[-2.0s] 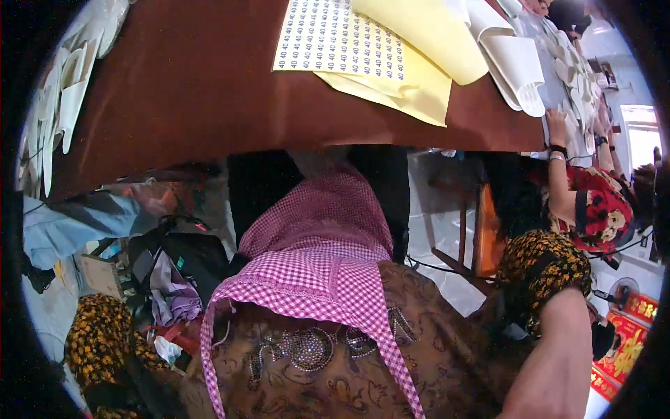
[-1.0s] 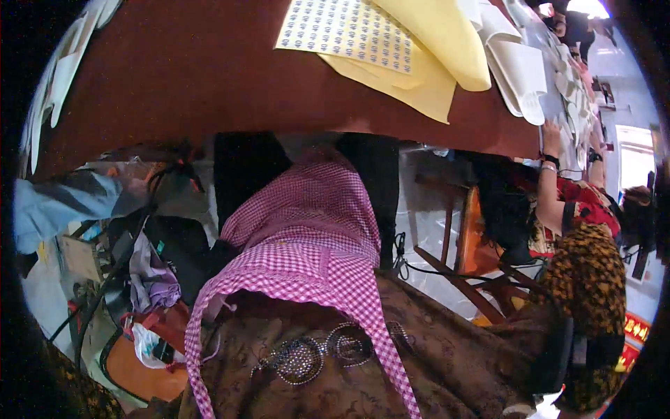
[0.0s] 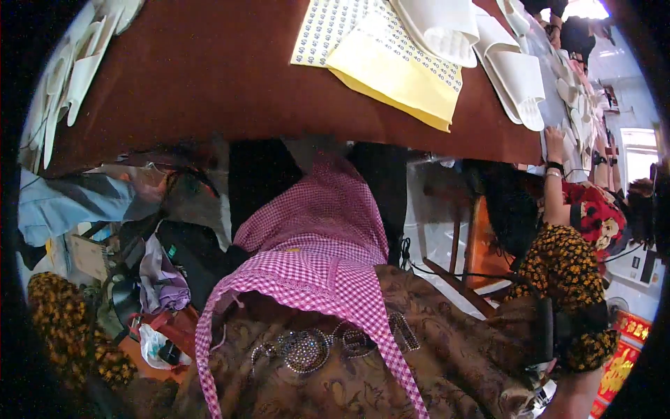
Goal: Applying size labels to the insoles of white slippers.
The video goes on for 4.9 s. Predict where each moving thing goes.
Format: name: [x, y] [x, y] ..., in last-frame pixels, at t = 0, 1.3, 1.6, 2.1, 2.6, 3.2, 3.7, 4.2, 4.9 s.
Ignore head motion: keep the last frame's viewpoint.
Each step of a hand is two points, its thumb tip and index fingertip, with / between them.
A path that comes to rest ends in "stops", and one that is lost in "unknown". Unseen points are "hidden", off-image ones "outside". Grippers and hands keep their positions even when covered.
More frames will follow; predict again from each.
right hand: [546, 130]/[547, 129] outside outside outside/[494, 418] [539, 406]/[522, 399] outside [562, 270]/[548, 254] [534, 146]/[535, 136] [557, 406]/[549, 390]

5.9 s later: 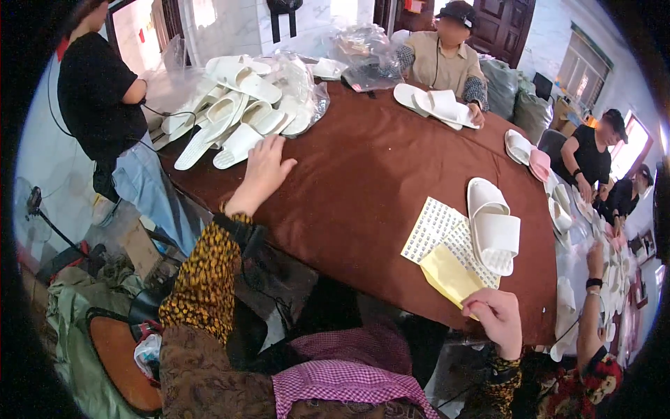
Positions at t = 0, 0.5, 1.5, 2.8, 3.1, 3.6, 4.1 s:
white slipper: [245, 140] [249, 130] [370, 221] stops
white slipper: hidden hidden [228, 112] [343, 158] [350, 140] stops
white slipper: [205, 138] [205, 138] [205, 138] [319, 135] [317, 131] [321, 123] [313, 133]
left hand: [291, 162]/[282, 138] [264, 145]/[260, 124] [267, 136]/[263, 105] [323, 204]/[333, 187] [331, 183]/[344, 165] [307, 159]/[304, 140] [350, 233]/[345, 194]
right hand: [471, 308]/[465, 307] [463, 289]/[459, 288] [468, 290]/[463, 288] [464, 293]/[460, 290] [463, 292]/[458, 288] [467, 287]/[462, 285] [461, 304]/[462, 286]

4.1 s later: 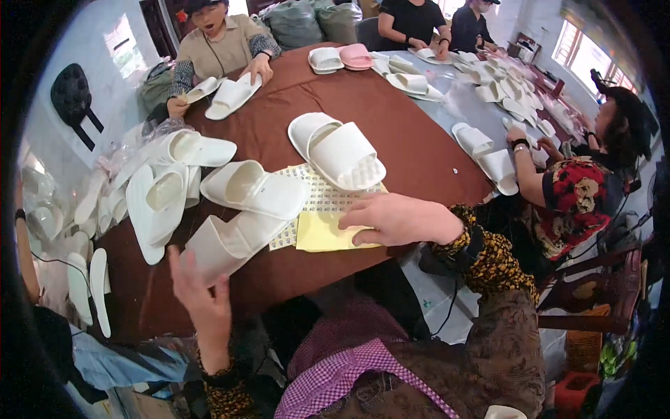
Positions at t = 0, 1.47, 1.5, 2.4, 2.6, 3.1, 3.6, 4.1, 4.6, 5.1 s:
white slipper: [230, 243] [251, 260] [254, 262] [240, 245] [236, 239] [242, 238] stops
left hand: [219, 273]/[186, 250] [230, 269]/[193, 245] [231, 269]/[195, 244] [306, 286]/[294, 258] [297, 272]/[289, 246] [325, 261]/[318, 236] [347, 261]/[336, 243] [343, 232]/[334, 223] stops
right hand: [358, 244]/[346, 227] [314, 198]/[297, 187] [314, 198]/[298, 188] [337, 254]/[330, 233] [341, 251]/[338, 236] [357, 246]/[361, 239] [350, 208]/[343, 200] stops

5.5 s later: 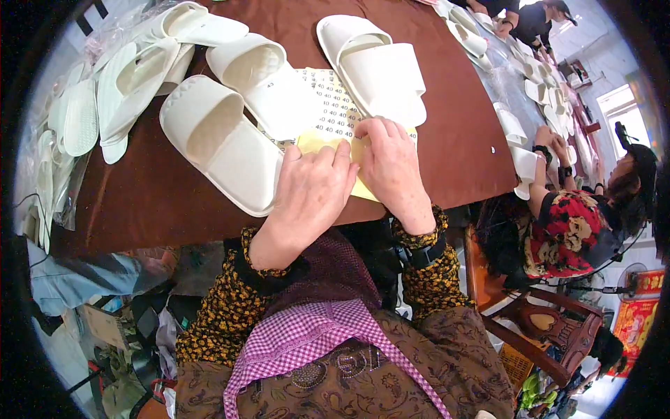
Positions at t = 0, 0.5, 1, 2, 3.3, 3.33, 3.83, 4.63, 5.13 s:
yellow-backed size sticker sheet: [348, 141] [348, 141] [348, 141] [350, 140] [344, 105] stops
left hand: [351, 168]/[344, 149] [349, 168]/[343, 150] [352, 168]/[345, 150] [350, 168]/[343, 151] [326, 191]/[326, 170] [314, 193]/[312, 173] [256, 188]/[229, 168] [259, 192]/[239, 161] [257, 192]/[241, 160]
right hand: [370, 144]/[364, 132] [369, 143]/[363, 131] [371, 144]/[364, 132] [368, 142]/[368, 129] [336, 135]/[337, 130] [324, 136]/[326, 131] [259, 138]/[260, 138] [250, 138]/[245, 129] [254, 141]/[248, 129]

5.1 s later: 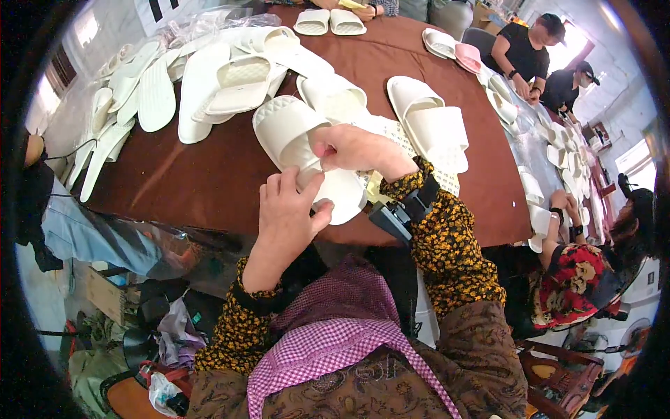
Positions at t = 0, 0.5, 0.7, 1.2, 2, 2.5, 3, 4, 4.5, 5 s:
left hand: [324, 207]/[319, 176] [324, 207]/[319, 173] [323, 205]/[318, 171] [322, 204]/[316, 170] [319, 209]/[318, 175] [316, 212]/[315, 181] [313, 194]/[314, 171] [313, 195]/[311, 166] [315, 194]/[315, 166] [313, 192]/[309, 163]
right hand: [328, 164]/[325, 153] [324, 157]/[320, 152] [325, 156]/[319, 151] [365, 125]/[364, 121] [340, 175]/[327, 171] [343, 181]/[324, 168] [341, 166]/[324, 162] [341, 189]/[331, 174] stops

